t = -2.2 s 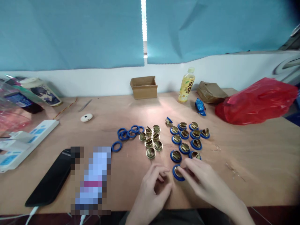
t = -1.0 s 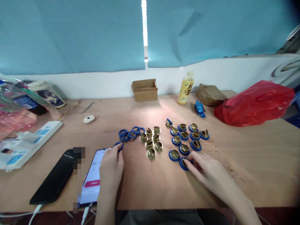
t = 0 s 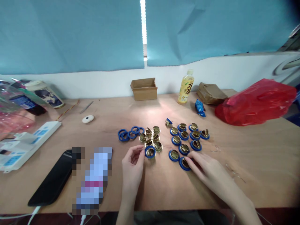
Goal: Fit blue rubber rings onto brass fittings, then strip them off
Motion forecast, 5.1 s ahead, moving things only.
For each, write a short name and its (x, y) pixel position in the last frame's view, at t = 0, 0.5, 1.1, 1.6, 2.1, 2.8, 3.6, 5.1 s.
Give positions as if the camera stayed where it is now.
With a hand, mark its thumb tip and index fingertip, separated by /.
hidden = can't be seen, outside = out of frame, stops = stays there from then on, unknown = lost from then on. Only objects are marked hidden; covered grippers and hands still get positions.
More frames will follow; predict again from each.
blue rubber ring: (150, 152) (150, 152) (151, 153) (154, 162) (164, 166) stops
brass fitting: (150, 153) (150, 153) (151, 153) (154, 162) (162, 169) (165, 169) stops
left hand: (145, 151)/(143, 149) (145, 151)/(146, 148) (153, 156)/(151, 147) (157, 165)/(155, 158) (168, 175)/(163, 161) (164, 172)/(163, 163) (162, 168)/(162, 163) (160, 168)/(161, 167)
right hand: (188, 159)/(188, 165) (188, 159)/(188, 165) (188, 160)/(188, 165) (191, 162)/(191, 166) (171, 171)/(163, 162) (170, 170)/(163, 162) (171, 173)/(161, 163) (172, 170)/(168, 176)

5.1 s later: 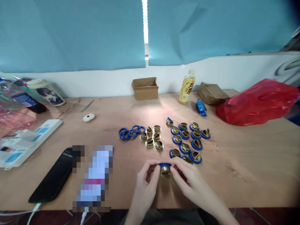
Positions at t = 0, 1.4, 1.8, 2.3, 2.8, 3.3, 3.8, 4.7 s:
left hand: (160, 166)/(162, 165) (162, 171)/(162, 171) stops
right hand: (173, 169)/(169, 175) (229, 170)/(235, 167) (219, 157)/(219, 153) (217, 154)/(221, 160) (215, 148)/(218, 146) (213, 149)/(217, 152) (215, 150)/(217, 154) (212, 150)/(220, 152)

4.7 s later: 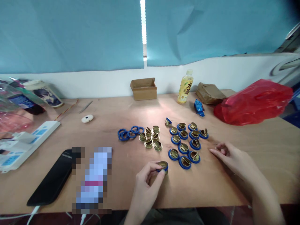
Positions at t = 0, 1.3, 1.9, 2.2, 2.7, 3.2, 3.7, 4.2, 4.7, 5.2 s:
blue rubber ring: (163, 167) (162, 167) (163, 166) (163, 167) (162, 167) (162, 170) (163, 173) (164, 175) stops
brass fitting: (163, 166) (162, 166) (163, 166) (163, 166) (162, 166) (162, 169) (163, 173) (164, 175) stops
left hand: (162, 171)/(162, 171) (162, 171)/(162, 171) (162, 172)/(162, 172) (162, 171)/(162, 171) (162, 173)/(161, 173) (163, 177)/(159, 175) (165, 181)/(155, 168) (168, 184)/(159, 170) (168, 183)/(161, 174) (168, 183)/(162, 174)
right hand: (210, 149)/(218, 151) (213, 149)/(212, 146) (208, 148)/(204, 145) (210, 149)/(206, 144) (209, 147)/(205, 149) (197, 151)/(199, 157) (180, 164)/(183, 172) (167, 168)/(172, 177) (166, 168)/(171, 177) (163, 173)/(170, 179)

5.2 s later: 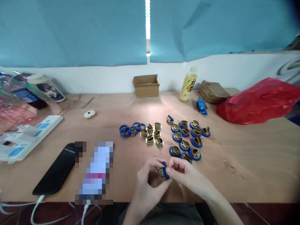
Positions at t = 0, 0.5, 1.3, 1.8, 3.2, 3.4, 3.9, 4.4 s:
left hand: (169, 178)/(163, 169) (167, 177)/(162, 170) (159, 176)/(163, 170) (159, 175)/(166, 170) (162, 177)/(165, 170) (162, 178)/(165, 169) (165, 175)/(163, 160) (166, 172)/(158, 158)
right hand: (164, 168)/(171, 174) (163, 179)/(172, 177) (167, 179)/(161, 181) (171, 177)/(162, 182) (163, 171)/(165, 171) (166, 171)/(165, 170) (172, 163)/(171, 162) (178, 163)/(175, 166)

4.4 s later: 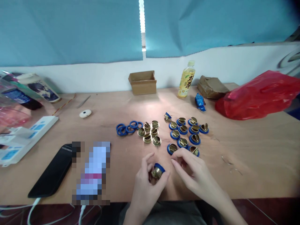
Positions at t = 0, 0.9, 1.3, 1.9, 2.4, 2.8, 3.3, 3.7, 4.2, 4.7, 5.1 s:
blue rubber ring: (159, 169) (168, 154) stops
brass fitting: (157, 171) (168, 152) stops
brass fitting: (157, 141) (157, 141) (156, 143) (150, 163) stops
blue rubber ring: hidden hidden hidden hidden hidden (125, 133) (143, 154) (149, 164) (152, 162) stops
blue rubber ring: hidden hidden hidden hidden hidden (122, 136) (140, 164) (144, 168) (147, 164) (135, 158) (128, 155)
left hand: (164, 171)/(156, 157) (158, 162)/(160, 151) (161, 150)/(165, 144) (126, 142)/(126, 133) (128, 140)/(130, 133) (123, 138)/(124, 134) (137, 158)/(139, 157) (145, 162)/(146, 166) (145, 158)/(146, 160) (131, 156)/(131, 153) (144, 161)/(144, 155)
right hand: (175, 161)/(173, 165) (210, 145)/(209, 148) (203, 146)/(204, 151) (198, 149)/(198, 154) (197, 151)/(196, 155) (198, 152)/(196, 155) (193, 156)/(191, 158) (189, 156)/(186, 159) (164, 170)/(157, 169) (154, 172)/(148, 155) (155, 171)/(148, 154)

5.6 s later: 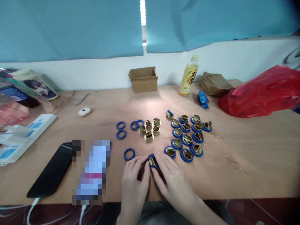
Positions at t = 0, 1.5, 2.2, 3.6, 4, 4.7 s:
brass fitting: (153, 162) (155, 169) (156, 169) (158, 171) (155, 172) (155, 172)
blue rubber ring: (153, 161) (155, 164) (155, 167) (157, 168) (155, 166) (155, 167)
left hand: (147, 163)/(150, 158) (148, 166)/(151, 163) (151, 171)/(151, 162) (151, 171)/(153, 176) (148, 169)/(151, 169) (148, 170)/(151, 169)
right hand: (157, 170)/(151, 154) (163, 168)/(154, 160) (162, 165)/(161, 163) (165, 166)/(161, 159) (164, 168)/(161, 164) (161, 171)/(155, 165)

